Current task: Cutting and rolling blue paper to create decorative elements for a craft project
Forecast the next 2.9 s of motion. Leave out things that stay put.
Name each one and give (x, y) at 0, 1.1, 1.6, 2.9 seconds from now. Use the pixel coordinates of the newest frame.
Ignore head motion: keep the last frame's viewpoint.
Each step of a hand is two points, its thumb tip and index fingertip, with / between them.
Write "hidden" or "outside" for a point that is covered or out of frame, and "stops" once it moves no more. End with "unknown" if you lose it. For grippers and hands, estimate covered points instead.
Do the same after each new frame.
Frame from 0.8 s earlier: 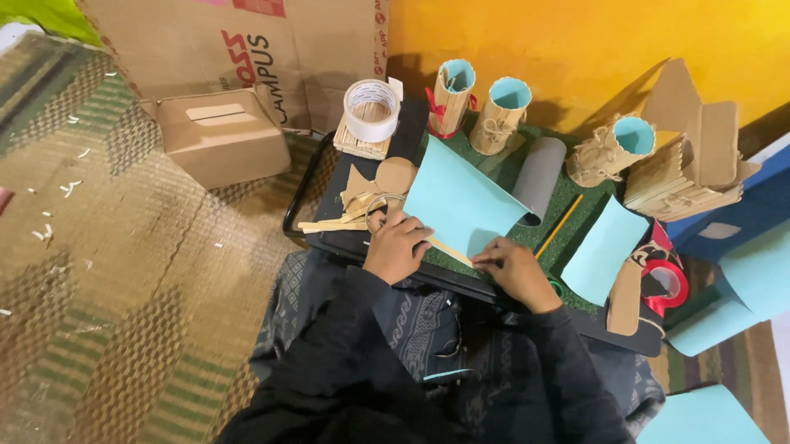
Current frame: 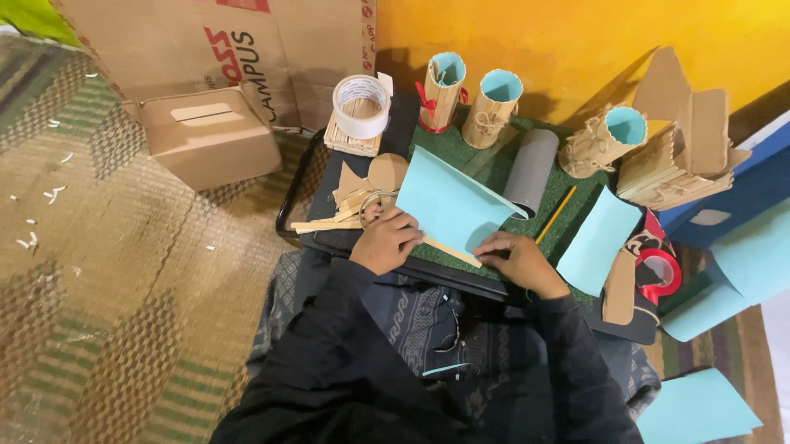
yellow pencil: (554, 216) (554, 216) (554, 216) (485, 218)
left hand: (424, 236)/(417, 243) (413, 218)/(424, 207) (410, 229)/(413, 237) (406, 227)/(417, 239)
right hand: (482, 263)/(477, 256) (478, 263)/(475, 258) (592, 234)/(565, 220) (452, 225)/(478, 218)

